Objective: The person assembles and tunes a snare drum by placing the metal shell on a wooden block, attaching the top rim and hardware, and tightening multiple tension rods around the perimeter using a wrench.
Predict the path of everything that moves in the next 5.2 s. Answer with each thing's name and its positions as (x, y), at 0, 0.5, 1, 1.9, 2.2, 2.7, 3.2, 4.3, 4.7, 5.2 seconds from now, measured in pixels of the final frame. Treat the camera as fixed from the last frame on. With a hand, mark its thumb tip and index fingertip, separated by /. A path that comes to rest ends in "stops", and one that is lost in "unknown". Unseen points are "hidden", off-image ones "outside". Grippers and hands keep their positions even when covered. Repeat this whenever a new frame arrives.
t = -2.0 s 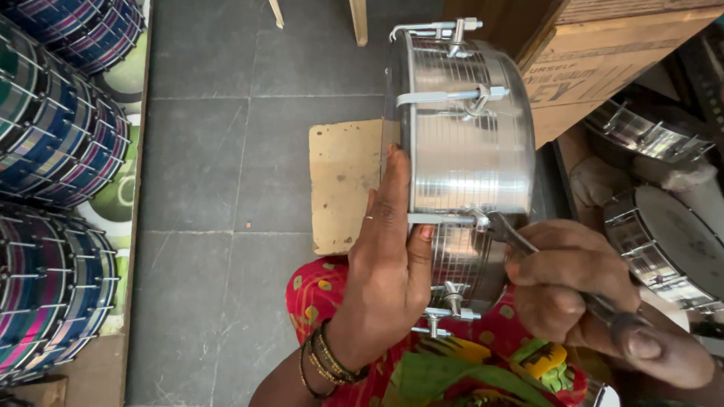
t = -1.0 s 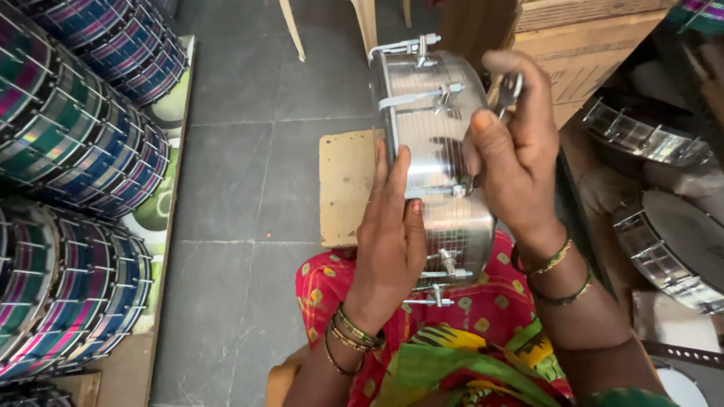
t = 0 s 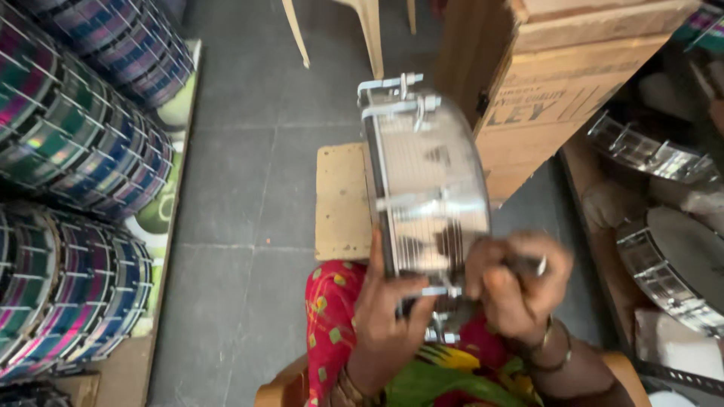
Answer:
shiny steel drum: (428, 203) (421, 197) (436, 194) (419, 188) (407, 197) (398, 207) (403, 206) (406, 208) (405, 209) (419, 216)
steel open-end wrench: (509, 269) (499, 248) (509, 287) (487, 302) (495, 279) (501, 176) (456, 175) (470, 177) (495, 283) (494, 215)
left hand: (432, 292)/(414, 281) (425, 279)/(409, 264) (429, 234)/(401, 176) (382, 232)/(360, 194) (379, 232)/(350, 190) (369, 260)/(337, 213) (378, 263)/(348, 214) (378, 272)/(348, 226) (374, 270)/(344, 223) (392, 280)/(360, 228)
right hand: (496, 277)/(516, 239) (491, 246)/(515, 219) (497, 289)/(525, 264) (478, 310)/(506, 284) (492, 276)/(518, 243) (501, 158)/(523, 120) (446, 162)/(453, 127) (461, 162)/(459, 121) (465, 294)/(459, 262) (480, 219)/(475, 171)

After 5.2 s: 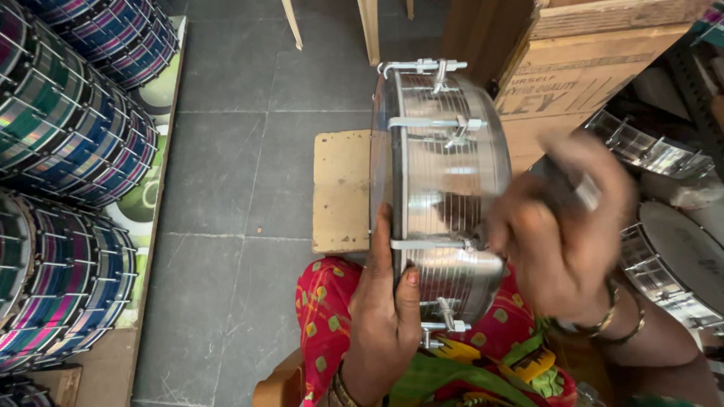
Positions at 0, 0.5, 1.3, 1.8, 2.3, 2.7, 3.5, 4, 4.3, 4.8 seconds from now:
shiny steel drum: (441, 201) (447, 200) (440, 197) (431, 196) (424, 193) (433, 197) (429, 199) stops
steel open-end wrench: (543, 203) (570, 194) (547, 199) (572, 222) (570, 276) (516, 264) (504, 166) (519, 261) (523, 167) (502, 163)
left hand: (409, 269)/(375, 213) (416, 268)/(392, 233) (409, 265)/(378, 214) (395, 263)/(362, 217) (390, 262)/(360, 221) (396, 263)/(365, 215) (394, 265)/(357, 220) stops
right hand: (526, 207)/(522, 152) (572, 185)/(605, 126) (565, 194)/(587, 144) (568, 217)/(566, 180) (552, 310)/(535, 282) (522, 233)/(494, 203) (502, 140)/(499, 89) (502, 235)/(482, 207) (525, 146)/(532, 98) (513, 134)/(515, 80)

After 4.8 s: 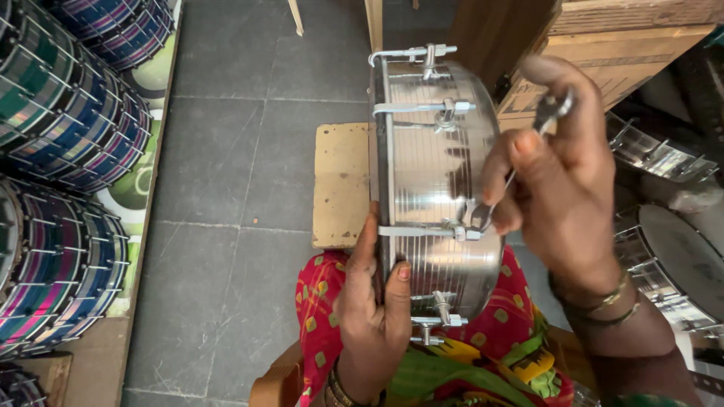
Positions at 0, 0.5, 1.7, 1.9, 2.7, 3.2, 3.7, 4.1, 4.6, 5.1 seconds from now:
steel open-end wrench: (518, 161) (540, 253) (547, 282) (521, 159) (582, 221) (541, 265) (558, 282) (531, 184) (539, 296) (502, 163)
right hand: (532, 130)/(534, 72) (515, 237)/(489, 239) (518, 279)/(493, 266) (533, 135)/(533, 82) (587, 222)/(634, 187) (524, 260)/(551, 216) (566, 284)/(527, 264) (516, 151)/(527, 97) (525, 292)/(512, 248) (501, 145)/(513, 77)

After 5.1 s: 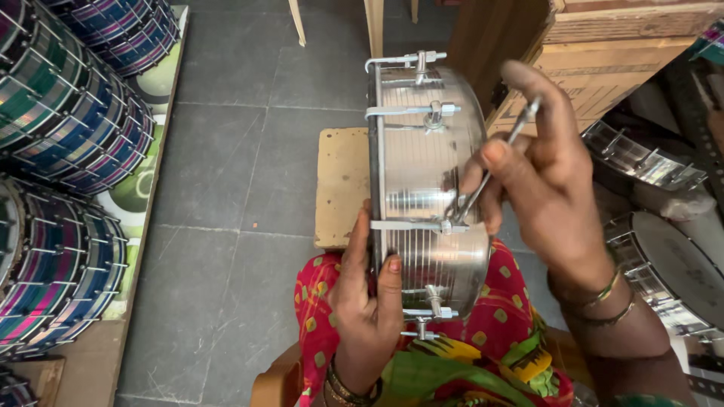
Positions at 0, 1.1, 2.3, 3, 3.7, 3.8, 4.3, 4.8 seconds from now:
shiny steel drum: (430, 197) (429, 199) (432, 203) (435, 200) (452, 196) stops
steel open-end wrench: (498, 161) (547, 188) (548, 186) (506, 175) (552, 255) (546, 209) (573, 254) (557, 214)
left hand: (390, 260)/(357, 214) (390, 260)/(356, 218) (393, 264)/(362, 219) (402, 264)/(373, 217) (413, 266)/(384, 215) (413, 266)/(383, 217) (409, 267)/(380, 217) (406, 265)/(381, 218)
right hand: (497, 143)/(508, 80) (539, 177)/(567, 108) (523, 175)/(582, 96) (502, 166)/(514, 98) (534, 262)/(614, 207) (532, 194)/(577, 122) (536, 263)/(558, 227) (522, 235)/(550, 181)

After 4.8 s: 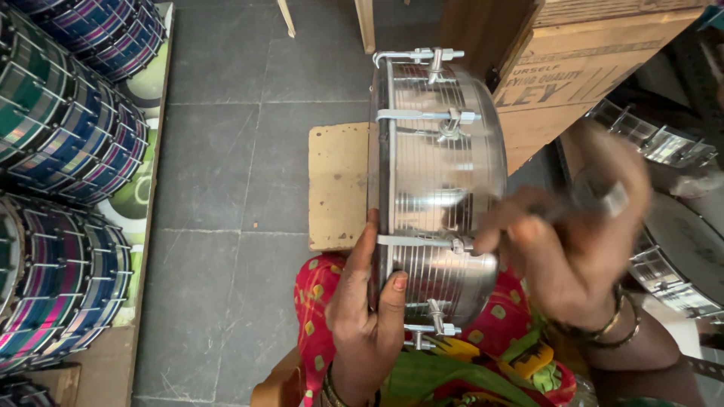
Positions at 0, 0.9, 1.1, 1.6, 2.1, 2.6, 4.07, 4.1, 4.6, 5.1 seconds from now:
shiny steel drum: (438, 199) (420, 195) (419, 189) (412, 185) (408, 188) (408, 189) (416, 200) (416, 200) (414, 196) (417, 191)
steel open-end wrench: (549, 220) (548, 287) (543, 283) (483, 288) (467, 292) (458, 293) (494, 182) (495, 182) (490, 294) (540, 205)
left hand: (395, 273)/(367, 225) (380, 272)/(346, 226) (379, 270)/(347, 224) (374, 267)/(341, 222) (368, 269)/(340, 226) (371, 265)/(338, 221) (380, 271)/(351, 225) (380, 271)/(351, 225) (378, 265)/(344, 222) (388, 268)/(358, 220)
right hand: (512, 242)/(539, 186) (504, 296)/(482, 265) (562, 303)/(491, 275) (464, 320)/(464, 314) (435, 316)/(436, 301) (433, 324)/(428, 302) (493, 176)/(504, 109) (494, 175)/(504, 109) (464, 319)/(454, 284) (510, 219)/(510, 168)

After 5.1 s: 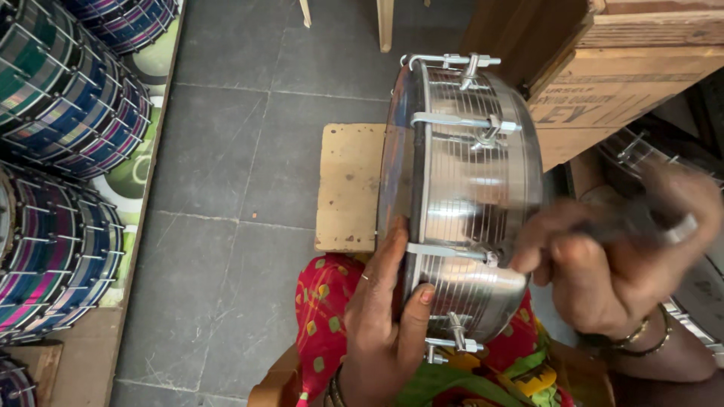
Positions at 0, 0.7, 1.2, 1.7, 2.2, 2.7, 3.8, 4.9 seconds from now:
shiny steel drum: (462, 206) (479, 242) (494, 296) (405, 260) (397, 241) (412, 152) (449, 190) (461, 179)
steel open-end wrench: (600, 235) (564, 227) (636, 334) (513, 233) (492, 232) (495, 153) (667, 167) (522, 220)
left hand: (422, 284)/(394, 230) (429, 308)/(401, 254) (464, 331)/(405, 257) (357, 336)/(311, 281) (366, 305)/(324, 258) (393, 170)/(360, 124) (412, 233)/(370, 169) (442, 240)/(383, 176)
right hand: (563, 245)/(569, 191) (553, 216)/(571, 137) (660, 328)/(681, 252) (521, 210)/(507, 198) (486, 234)/(478, 233) (488, 159)/(480, 149) outside/(685, 156) (523, 219)/(548, 186)

